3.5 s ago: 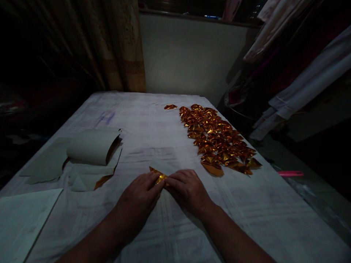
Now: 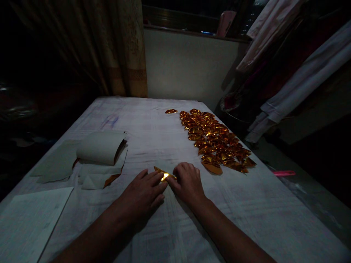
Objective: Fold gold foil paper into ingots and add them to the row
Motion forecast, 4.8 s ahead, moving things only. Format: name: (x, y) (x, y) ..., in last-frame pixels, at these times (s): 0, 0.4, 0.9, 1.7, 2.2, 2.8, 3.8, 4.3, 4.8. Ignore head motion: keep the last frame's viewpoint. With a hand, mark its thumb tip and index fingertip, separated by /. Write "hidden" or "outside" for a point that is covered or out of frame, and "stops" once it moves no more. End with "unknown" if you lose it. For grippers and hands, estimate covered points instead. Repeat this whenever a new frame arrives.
left hand: (163, 195)/(170, 187) (163, 195)/(171, 186) (161, 195)/(169, 187) (156, 177)/(161, 173) (160, 182)/(163, 175) (161, 185)/(163, 178) (159, 173)/(159, 172) (158, 173)/(159, 173) (160, 175)/(162, 173)
right hand: (170, 176)/(174, 176) (174, 173)/(174, 173) (174, 175)/(171, 174) (169, 187)/(167, 180) (171, 183)/(168, 178) (170, 181)/(169, 179) (175, 170)/(177, 173) (180, 170)/(177, 170) (162, 186)/(161, 168)

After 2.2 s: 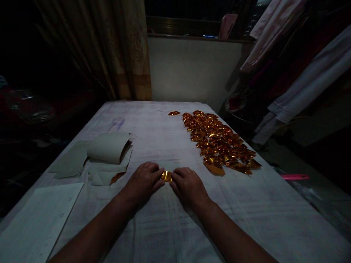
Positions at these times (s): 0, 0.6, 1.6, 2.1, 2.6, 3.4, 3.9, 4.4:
gold foil paper piece: (167, 176) (167, 178) (169, 171) (170, 171) (166, 172) (172, 170) (168, 173) (171, 173)
left hand: (162, 181)/(165, 175) (163, 184)/(165, 177) (161, 172)/(161, 171) (160, 172)/(161, 172) (162, 175)/(165, 173) (173, 188)/(173, 172) (159, 192)/(161, 181) (167, 174)/(166, 172)
right hand: (173, 182)/(170, 177) (172, 180)/(171, 178) (177, 170)/(179, 173) (182, 170)/(179, 170) (164, 185)/(164, 168) (173, 183)/(172, 167) (173, 183)/(173, 168) (178, 182)/(174, 171)

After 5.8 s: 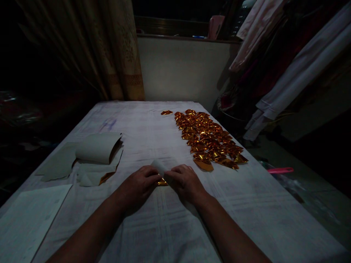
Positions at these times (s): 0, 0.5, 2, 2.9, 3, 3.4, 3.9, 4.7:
left hand: (156, 183)/(164, 180) (158, 182)/(161, 183) (158, 196)/(168, 192) (158, 196)/(167, 191) (158, 196)/(167, 191) (158, 195)/(167, 192) (159, 195)/(164, 195) (160, 187)/(163, 188)
right hand: (171, 181)/(164, 174) (167, 187)/(166, 187) (166, 181)/(166, 181) (164, 181)/(166, 180) (164, 182)/(166, 179) (167, 176)/(168, 174) (173, 170)/(169, 168) (178, 170)/(171, 165)

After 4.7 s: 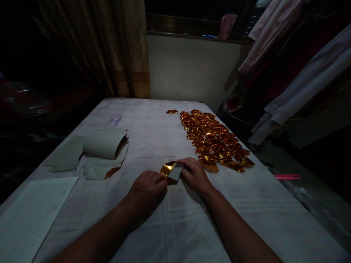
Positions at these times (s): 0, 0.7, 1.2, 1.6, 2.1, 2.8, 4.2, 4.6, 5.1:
left hand: (165, 185)/(168, 186) (159, 184)/(164, 184) (166, 195)/(171, 185) (167, 194)/(176, 184) (167, 195)/(174, 184) stops
right hand: (183, 169)/(175, 163) (178, 180)/(175, 178) (177, 181)/(174, 179) (175, 177)/(175, 177) (177, 176)/(176, 171) (175, 182)/(174, 181) (175, 176)/(172, 175) stops

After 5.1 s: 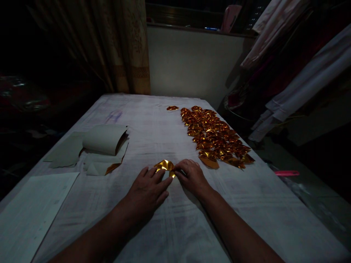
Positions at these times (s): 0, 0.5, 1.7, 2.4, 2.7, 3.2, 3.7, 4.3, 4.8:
left hand: (168, 190)/(173, 179) (163, 190)/(171, 181) (156, 174)/(161, 171) (157, 174)/(161, 171) (158, 170)/(157, 172) (157, 167)/(155, 171) (155, 167)/(155, 168) (153, 169)/(161, 161) (163, 181)/(167, 165)
right hand: (175, 172)/(173, 171) (176, 173)/(172, 171) (172, 176)/(168, 177) (175, 173)/(173, 174) (175, 176)/(172, 174) (175, 168)/(178, 172) (176, 167)/(177, 167) (169, 179)/(168, 163) (169, 180)/(169, 163)

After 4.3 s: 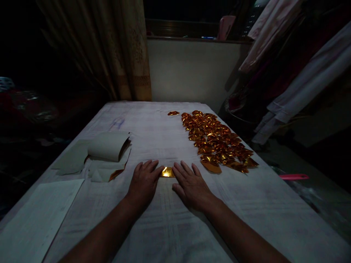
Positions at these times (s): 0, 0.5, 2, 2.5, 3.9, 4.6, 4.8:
gold foil paper piece: (167, 172) (170, 171) (172, 173) (167, 172) (162, 156) stops
left hand: (155, 174)/(163, 167) (166, 187)/(169, 170) (170, 182)/(172, 169) (159, 177)/(160, 174) (153, 154)/(152, 159) stops
right hand: (172, 184)/(170, 169) (171, 185)/(171, 168) (172, 186)/(172, 169) (174, 182)/(171, 170) (170, 153)/(167, 153) stops

